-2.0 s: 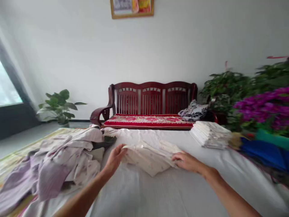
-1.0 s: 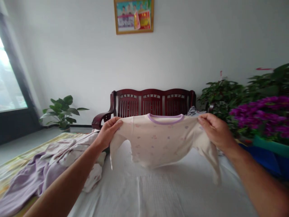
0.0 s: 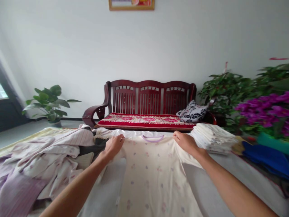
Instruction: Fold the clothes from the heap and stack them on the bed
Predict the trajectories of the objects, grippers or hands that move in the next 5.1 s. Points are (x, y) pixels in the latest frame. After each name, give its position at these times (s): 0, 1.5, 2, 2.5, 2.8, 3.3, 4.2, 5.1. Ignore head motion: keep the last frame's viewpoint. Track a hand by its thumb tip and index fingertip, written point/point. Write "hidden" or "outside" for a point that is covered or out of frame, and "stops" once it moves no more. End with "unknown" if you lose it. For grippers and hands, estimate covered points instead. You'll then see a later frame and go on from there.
left hand: (123, 139)/(124, 140) (148, 156)/(146, 147) (147, 156)/(147, 147) (146, 156)/(147, 147) (146, 156)/(146, 147) (188, 170)/(185, 161) (189, 177)/(190, 166) (184, 173)/(187, 168)
right hand: (174, 136)/(174, 138) (189, 148)/(185, 146) (210, 162)/(212, 166) (220, 156)/(219, 158) (226, 160)/(223, 159) (218, 160)/(214, 151) (228, 163)/(220, 156) (208, 170)/(205, 163)

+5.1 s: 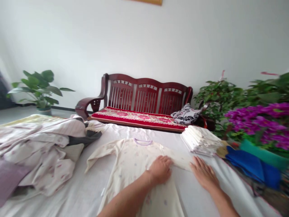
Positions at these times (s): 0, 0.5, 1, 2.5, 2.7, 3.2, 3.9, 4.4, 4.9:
cream patterned long-sleeve shirt with purple collar: (141, 173) (140, 175) (139, 171) (136, 175) stops
left hand: (170, 170)/(173, 165) (149, 204)/(154, 181) unknown

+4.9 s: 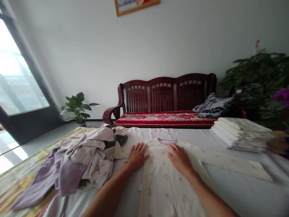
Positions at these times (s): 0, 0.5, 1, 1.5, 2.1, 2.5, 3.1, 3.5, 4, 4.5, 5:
cream patterned long-sleeve shirt with purple collar: (167, 174) (168, 176) (175, 177) (172, 173) (171, 170) (172, 176) (171, 176) (172, 177) (172, 178) (173, 181) (173, 176)
left hand: (148, 153)/(146, 145) (146, 150)/(142, 144) (160, 165)/(156, 153) (146, 143)/(145, 142) (145, 140)/(144, 139) (156, 152)/(156, 144) (159, 201)/(164, 181) outside outside (161, 209)/(162, 215) (166, 199)/(164, 176)
right hand: (170, 152)/(168, 146) (168, 153)/(168, 146) (185, 160)/(184, 151) (192, 141)/(191, 143) (184, 140)/(185, 141) (176, 150)/(173, 141) (198, 214)/(183, 186) outside/(188, 189) outside/(178, 203) outside/(186, 212) (198, 207)/(187, 182)

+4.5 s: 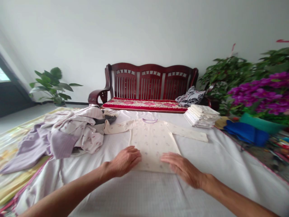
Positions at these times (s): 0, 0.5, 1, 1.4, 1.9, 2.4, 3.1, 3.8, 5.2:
cream patterned long-sleeve shirt with purple collar: (152, 143) (152, 143) (152, 144) (150, 141) (150, 139) (149, 139) (147, 139) (151, 140) (154, 140)
left hand: (142, 158)/(142, 162) (146, 156)/(146, 143) (145, 132)/(143, 125) (143, 126)/(141, 120) (149, 125)/(150, 122) (141, 125)/(140, 120) (142, 125)/(140, 120) (142, 125)/(141, 120) (161, 123)/(161, 120)
right hand: (168, 167)/(158, 159) (166, 158)/(162, 146) (159, 133)/(157, 127) (154, 125)/(157, 121) (155, 126)/(152, 121) (151, 119)/(148, 118) (145, 117)/(144, 118) (162, 118)/(160, 116) (163, 120)/(161, 120)

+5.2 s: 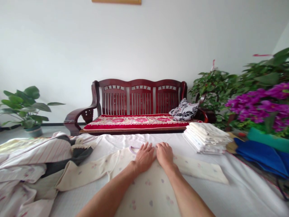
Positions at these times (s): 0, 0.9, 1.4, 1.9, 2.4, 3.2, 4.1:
cream patterned long-sleeve shirt with purple collar: (148, 183) (143, 188) (136, 192) (137, 192) (140, 193) stops
left hand: (155, 153)/(155, 147) (131, 157)/(130, 146) (69, 164)/(75, 158) (80, 156)/(87, 150) (118, 166)/(122, 151) (117, 172)/(118, 155) (119, 172)/(124, 156)
right hand: (158, 147)/(156, 147) (155, 146)/(154, 145) (149, 155)/(143, 151) (149, 158)/(143, 155) (143, 158)/(141, 155) (155, 154)/(154, 154) (155, 150)/(153, 149)

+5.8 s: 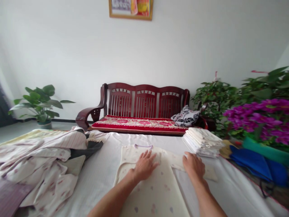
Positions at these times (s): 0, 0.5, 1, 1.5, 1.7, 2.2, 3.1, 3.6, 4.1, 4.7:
cream patterned long-sleeve shirt with purple collar: (145, 180) (147, 180) (147, 180) (149, 180) (149, 180) (147, 180) (146, 180) (147, 180) (145, 182) (145, 187)
left hand: (156, 163)/(156, 154) (160, 171)/(159, 158) (150, 155)/(152, 149) (153, 155)/(148, 150) (150, 149)/(150, 148) (134, 147)/(135, 147) (131, 152)/(133, 147) (131, 152)/(132, 147) (144, 159)/(144, 151) (120, 167)/(125, 157)
right hand: (186, 156)/(185, 153) (209, 165)/(211, 165) (178, 143)/(175, 143) (174, 151)/(173, 150) (172, 151)/(171, 148) (167, 161)/(162, 151) (164, 162)/(163, 153) (161, 160)/(159, 152) (152, 160)/(151, 151) (170, 165)/(167, 157)

